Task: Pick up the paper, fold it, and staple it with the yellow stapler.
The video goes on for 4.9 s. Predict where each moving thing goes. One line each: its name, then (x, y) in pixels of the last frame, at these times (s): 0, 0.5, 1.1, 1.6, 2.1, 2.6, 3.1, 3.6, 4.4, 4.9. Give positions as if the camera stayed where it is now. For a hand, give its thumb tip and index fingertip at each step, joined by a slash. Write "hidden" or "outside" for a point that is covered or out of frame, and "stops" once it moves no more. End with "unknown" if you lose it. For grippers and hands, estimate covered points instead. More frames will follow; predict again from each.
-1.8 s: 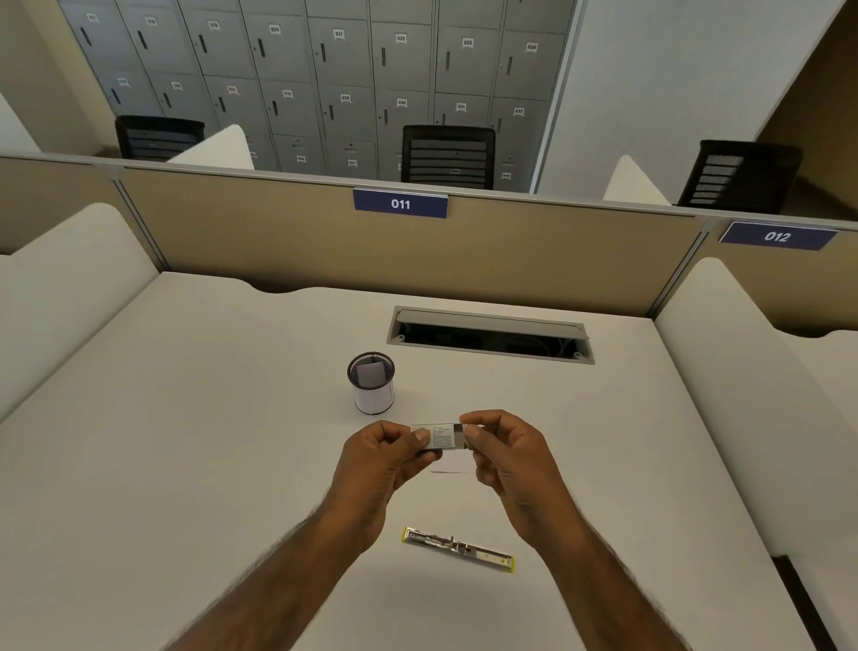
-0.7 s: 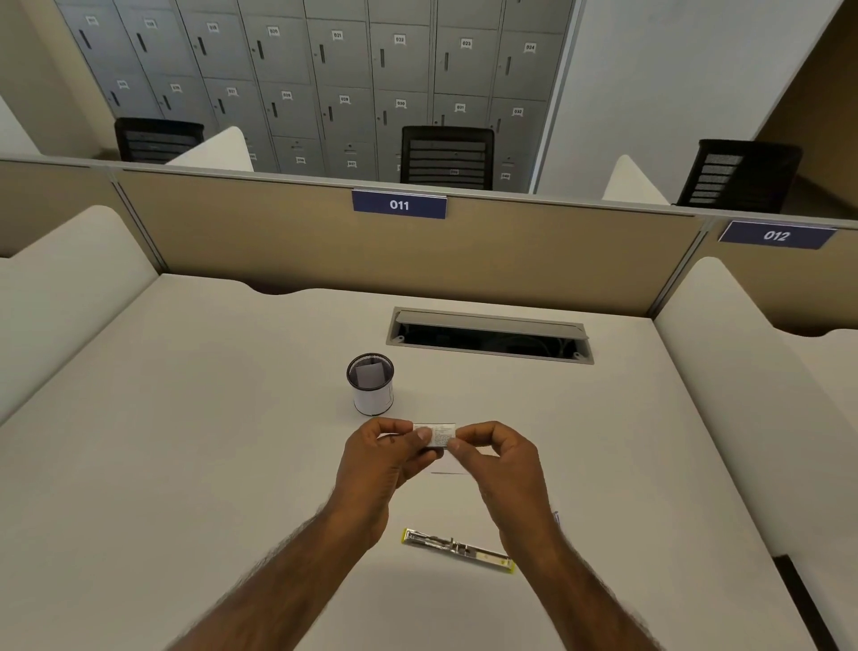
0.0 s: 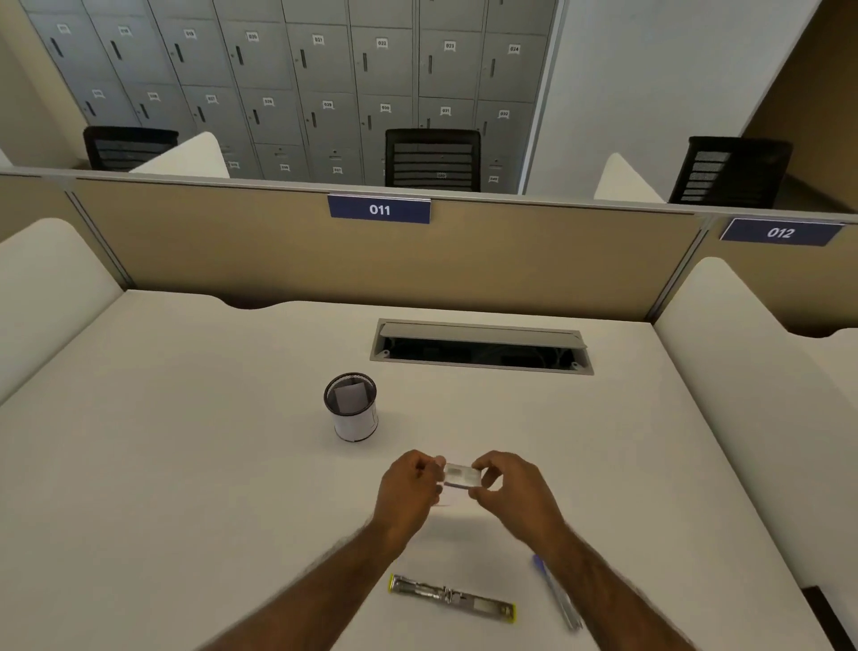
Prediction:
small staple box: (460, 475) (548, 397) stops
yellow stapler: (452, 597) (452, 597) (452, 597) (452, 597) (426, 587) (427, 585) (418, 577) (400, 524) (407, 529) (416, 526)
left hand: (441, 457)/(441, 474) (511, 418)/(514, 391) (537, 430)/(527, 393) (513, 436)/(509, 406) (389, 577)/(398, 555) (391, 602)/(406, 570) (389, 592)/(398, 573) (359, 539)/(369, 519) (346, 545)/(356, 526) (353, 541)/(362, 522)
right hand: (472, 495)/(472, 477) (551, 407)/(557, 396) (551, 402)/(556, 391) (578, 426)/(572, 429) (447, 596)/(462, 558) (445, 592)/(443, 579) (433, 580)/(432, 582) (422, 527)/(420, 522) outside/(493, 624) (503, 598)/(502, 607)

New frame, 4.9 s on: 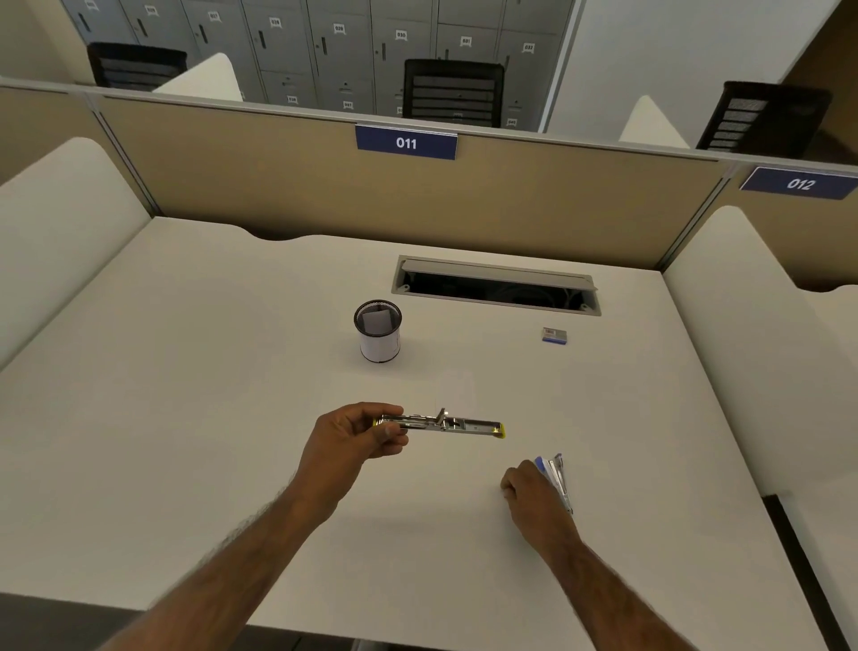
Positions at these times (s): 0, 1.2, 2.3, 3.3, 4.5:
yellow stapler: (441, 424) (439, 392) (444, 381) (448, 365) (463, 356)
left hand: (392, 426)/(400, 413) (420, 398)/(427, 381) (425, 385)/(432, 370) (424, 374)/(427, 358) (424, 373)/(428, 354)
right hand: (509, 490)/(508, 496) (448, 372)/(448, 374) (454, 379)/(454, 375) (460, 348)/(471, 347) (473, 348)/(452, 332)

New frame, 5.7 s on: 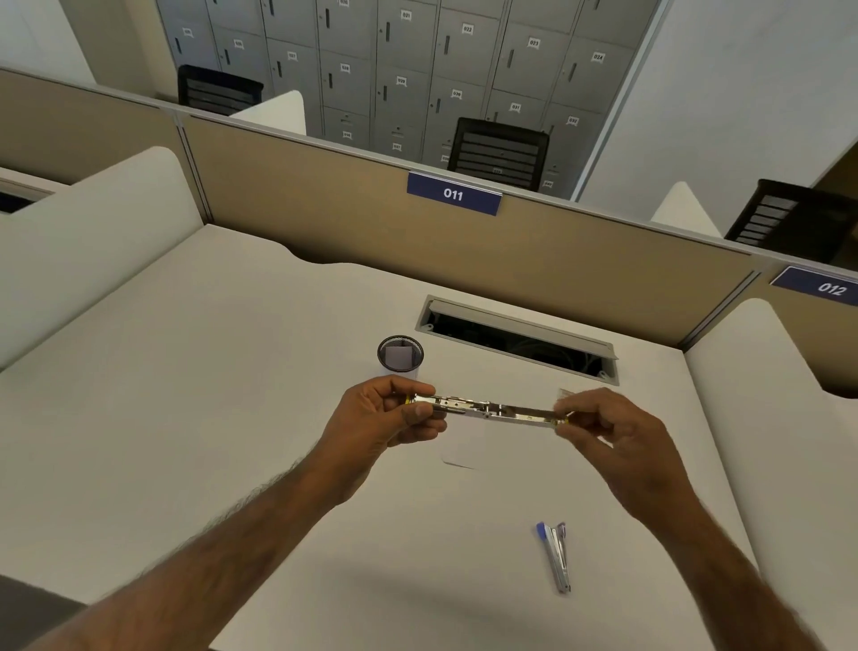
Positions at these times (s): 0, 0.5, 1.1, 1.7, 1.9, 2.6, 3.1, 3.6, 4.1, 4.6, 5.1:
yellow stapler: (488, 409) (501, 417) (502, 419) (501, 423) (493, 426) (462, 529) (462, 542) stops
small white paper: (464, 448) (464, 448) (464, 448) (464, 448) (464, 448) (464, 448) (464, 448) (437, 443) (411, 438) (436, 390) (464, 363)
left hand: (426, 407)/(431, 393) (469, 423)/(473, 419) (462, 428)/(483, 371) (472, 420)/(492, 383) (470, 427)/(488, 389) (403, 491)/(385, 446) (399, 492)/(381, 447) (397, 490)/(383, 447) (393, 435)/(388, 423) (405, 377)/(408, 383) (443, 355)/(450, 359)
right hand: (562, 426)/(557, 409) (493, 409)/(500, 362) (477, 436)/(490, 374) (484, 432)/(487, 394) (478, 435)/(486, 398) (454, 535)/(466, 527) (461, 490)/(466, 462) (461, 470)/(456, 459) (432, 431)/(430, 439) (472, 403)/(479, 397) (455, 402)/(469, 386)

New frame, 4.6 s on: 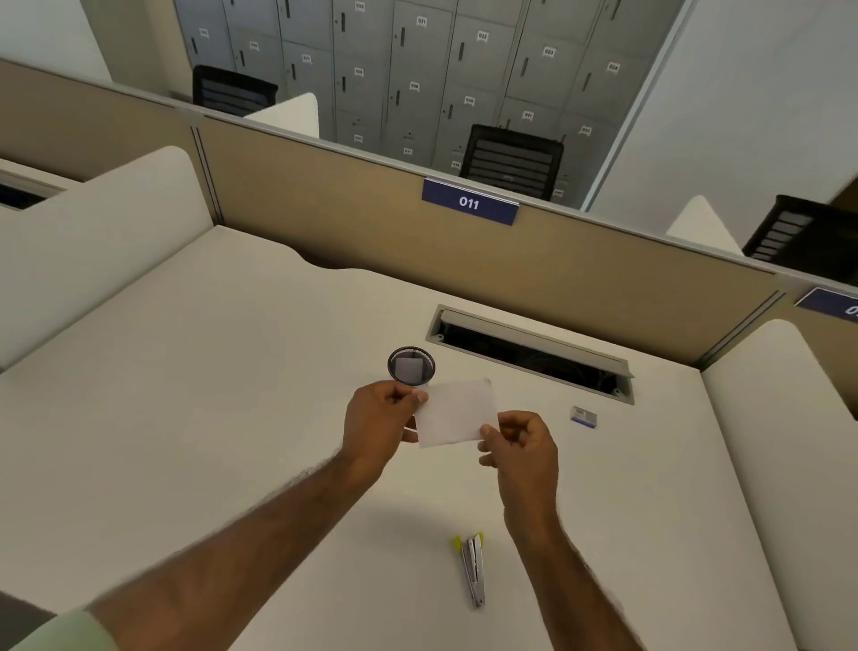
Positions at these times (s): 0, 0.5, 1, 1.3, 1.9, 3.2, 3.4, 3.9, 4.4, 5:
yellow stapler: (472, 569) (472, 569) (472, 569) (472, 569) (472, 569) (472, 569) (472, 569) (466, 554) (535, 465) (537, 408)
small white paper: (454, 412) (484, 386) (475, 410) (482, 418) (479, 423) (479, 423) (469, 419) (465, 412) (475, 407) (497, 392)
left hand: (419, 395)/(422, 401) (463, 375)/(469, 379) (459, 385)/(461, 385) (463, 387)/(466, 394) (465, 390)/(461, 398) (471, 401)/(470, 406) (459, 399)/(459, 403) (456, 396)/(455, 397) (467, 385)/(466, 386) (486, 368)/(485, 368)
right hand: (490, 425)/(497, 418) (474, 426)/(489, 409) (489, 402)/(494, 395) (486, 410)/(490, 411) (498, 407)/(493, 414) (503, 414)/(499, 419) (498, 452)/(494, 463) (473, 571)/(478, 548) (526, 437)/(503, 441) (523, 415)/(520, 401)

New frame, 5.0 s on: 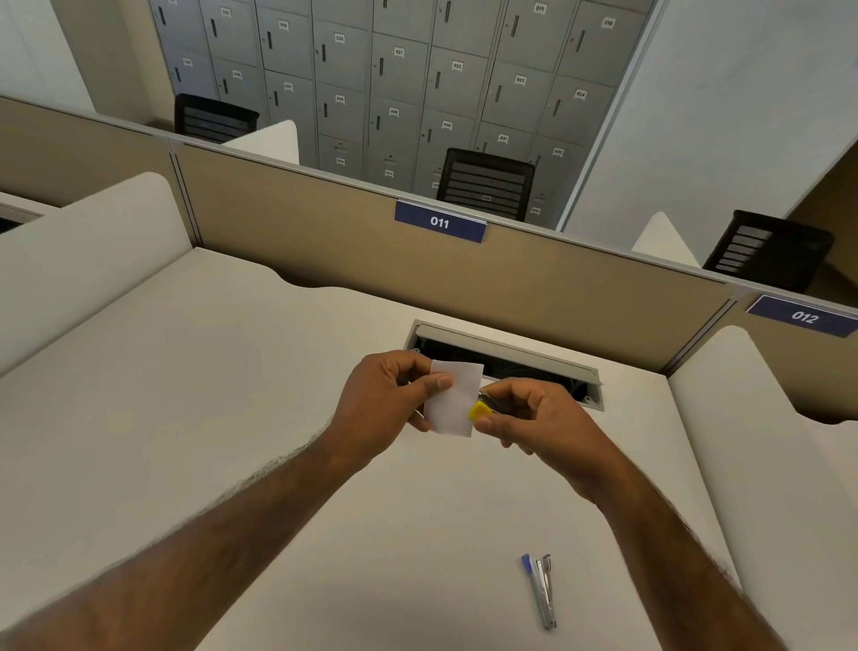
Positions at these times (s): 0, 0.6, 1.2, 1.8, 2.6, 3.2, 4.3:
yellow stapler: (487, 409) (477, 402) (472, 404) (485, 471) hidden hidden hidden
small white paper: (453, 397) (464, 397) (468, 396) (443, 388) (474, 288) (500, 226) (524, 199)
left hand: (442, 375)/(442, 376) (449, 378)/(451, 379) (451, 379)/(453, 385) (429, 380)/(422, 382) (457, 290)/(451, 289) (483, 234)/(476, 235) (524, 205)/(529, 209)
right hand: (473, 416)/(473, 405) (467, 398)/(471, 395) (460, 403)/(466, 390) (468, 464)/(484, 465) unknown

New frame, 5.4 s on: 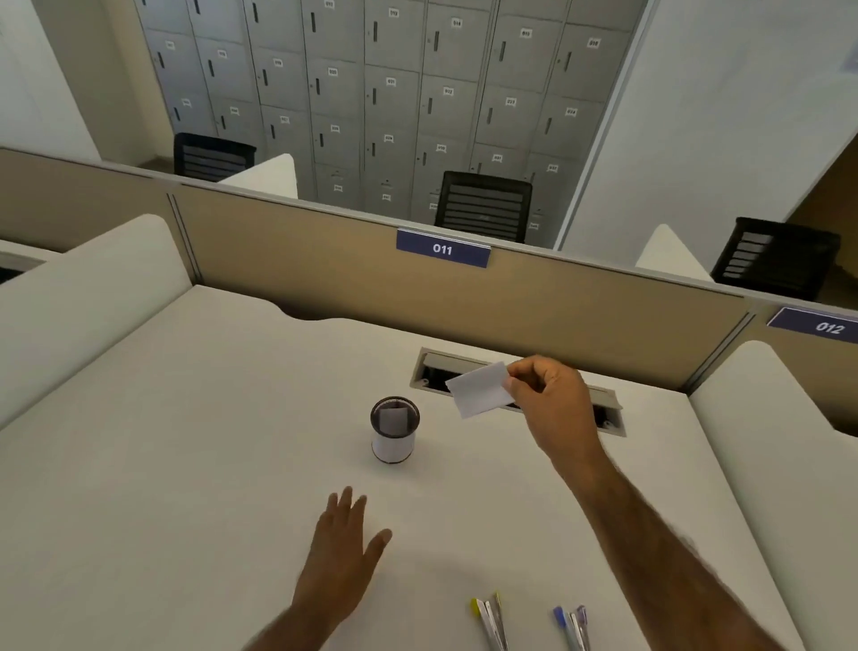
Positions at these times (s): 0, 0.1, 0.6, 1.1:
small white paper: (480, 389) (466, 393) (400, 404) (390, 416)
left hand: (385, 530)/(360, 492) (381, 548)/(351, 502) (380, 567)/(349, 533) (381, 568)/(350, 531)
right hand: (509, 378)/(504, 378) (492, 381)/(487, 383) (412, 395)/(411, 393) (409, 411)/(401, 401)

